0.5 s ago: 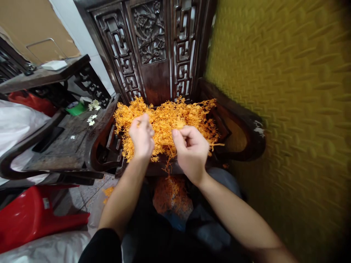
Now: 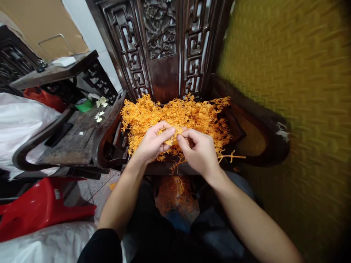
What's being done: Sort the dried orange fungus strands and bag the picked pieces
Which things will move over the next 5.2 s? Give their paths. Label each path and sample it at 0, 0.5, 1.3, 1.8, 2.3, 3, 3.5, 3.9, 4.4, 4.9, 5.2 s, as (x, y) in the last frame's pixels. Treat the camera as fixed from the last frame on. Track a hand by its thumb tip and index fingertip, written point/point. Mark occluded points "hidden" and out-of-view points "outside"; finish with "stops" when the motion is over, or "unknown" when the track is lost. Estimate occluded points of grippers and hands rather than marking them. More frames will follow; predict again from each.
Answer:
orange branched sprig: (192, 150) (209, 172) hidden hidden hidden hidden hidden hidden hidden hidden hidden
long orange branched sprig: hidden hidden hidden hidden hidden (185, 148) (184, 139) (173, 117) (173, 120) (153, 110) (118, 96)
handful of picked orange pieces: (163, 134) (163, 132) (90, 188) (107, 216) hidden hidden hidden hidden hidden hidden hidden
left hand: (177, 129)/(171, 134) (180, 113)/(175, 123) (100, 183)/(101, 169) (110, 194)/(107, 189) (153, 158)/(149, 160) (178, 146)/(179, 143) unknown
right hand: (179, 137)/(181, 145) (191, 146)/(196, 161) unknown

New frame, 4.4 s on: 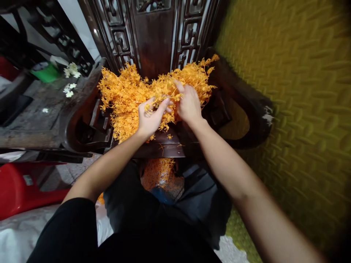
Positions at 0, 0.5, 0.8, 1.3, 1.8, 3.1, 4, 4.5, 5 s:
long orange branched sprig: (160, 96) (134, 79) (77, 49) (116, 48) (163, 111) (176, 123) (177, 130) (172, 129) (165, 136)
left hand: (168, 97)/(169, 100) (139, 77)/(142, 83) (55, 43)/(70, 54) (103, 31)/(110, 55) (154, 86)/(151, 82) (157, 98)/(151, 92) (164, 117)/(157, 81) (153, 112)/(157, 101) (151, 116)/(155, 97)
right hand: (177, 99)/(174, 78) (167, 97)/(172, 70) (167, 92)/(175, 64) (190, 83)/(189, 80) (158, 107)/(156, 98) (160, 96)/(167, 105) (156, 102)/(161, 112) (158, 107)/(155, 107) (156, 113)/(153, 110)

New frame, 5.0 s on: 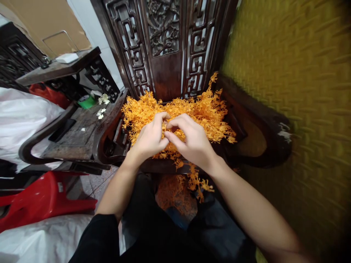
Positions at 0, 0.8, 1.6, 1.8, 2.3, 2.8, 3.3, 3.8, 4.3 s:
long orange branched sprig: (178, 152) (178, 154) (184, 155) (182, 155) (188, 151) (188, 152) (186, 138) (180, 141) (204, 117)
handful of picked orange pieces: hidden hidden hidden hidden (166, 128) (165, 135) (166, 133) (158, 128) (161, 135)
left hand: (165, 134)/(169, 119) (170, 136)/(172, 127) (172, 132)/(167, 133) (169, 130)/(165, 129) (168, 131)/(171, 127) (179, 134)/(169, 136) (185, 133)/(167, 137) (177, 128)/(160, 132) (180, 137)/(163, 138)
right hand: (169, 132)/(167, 130) (169, 131)/(171, 134) (170, 131)/(177, 139) (171, 131)/(179, 139) (189, 120)/(193, 127) (192, 117)/(192, 125) (184, 125)/(184, 106) (179, 129)/(176, 128) (206, 107)/(206, 109)

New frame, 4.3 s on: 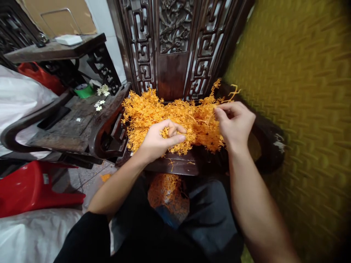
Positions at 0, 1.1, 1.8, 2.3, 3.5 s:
long orange branched sprig: (208, 118) (195, 124) (217, 116) (204, 118) (183, 123)
handful of picked orange pieces: (167, 132) hidden (169, 127) (164, 124) (165, 135)
left hand: (186, 136)/(168, 135) (185, 130)/(188, 130) (172, 126)/(173, 129) (172, 123)/(178, 118) (177, 115)/(175, 136)
right hand: (212, 109)/(211, 111) (191, 126)/(201, 112) (222, 108)/(245, 104) (206, 113)/(212, 101) (232, 124)/(254, 111)

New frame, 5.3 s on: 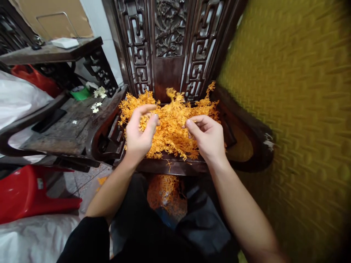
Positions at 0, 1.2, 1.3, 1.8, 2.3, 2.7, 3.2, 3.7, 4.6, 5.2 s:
long orange branched sprig: (178, 123) (181, 144) (182, 146) (182, 148) (203, 128) (194, 133) (188, 140) (186, 145) (184, 148) (184, 149)
handful of picked orange pieces: (144, 123) (162, 135) (164, 135) (167, 135) (173, 146) (164, 131) (162, 132) (150, 124) (158, 130) (150, 125)
left hand: (159, 116)/(159, 113) (177, 136)/(174, 133) (177, 136)/(174, 132) (185, 137)/(173, 134) (188, 152)/(179, 148) (176, 134)/(169, 133) (174, 133)/(165, 131) (162, 119)/(160, 121) (172, 134)/(169, 122) (151, 108)/(144, 121)
right hand: (185, 121)/(188, 123) (177, 129)/(182, 129) (178, 129)/(182, 128) (175, 125)/(180, 129) (205, 110)/(210, 113) (195, 120)/(196, 112) (187, 126)/(184, 124) (187, 129)/(185, 118) (172, 136)/(173, 137) (175, 133)/(185, 145)

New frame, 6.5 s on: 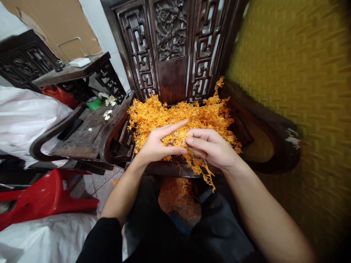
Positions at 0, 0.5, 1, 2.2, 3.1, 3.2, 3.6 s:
long orange branched sprig: (193, 152) (183, 142) (189, 149) (190, 147) (195, 94) (166, 111) (170, 121)
handful of picked orange pieces: (169, 139) (168, 137) (170, 138) (167, 133) (167, 134) (162, 132) (165, 135)
left hand: (188, 155)/(189, 123) (179, 138)/(173, 140) (188, 140)/(184, 137) (179, 133)/(182, 132) (190, 133)/(183, 136) (180, 127)/(174, 132) (183, 129)/(180, 131)
right hand: (185, 137)/(190, 149) (176, 140)/(176, 133) (182, 132)/(179, 133) (185, 127)/(188, 125) (217, 114)/(201, 95) (181, 134)/(180, 118) (179, 135)/(183, 136)

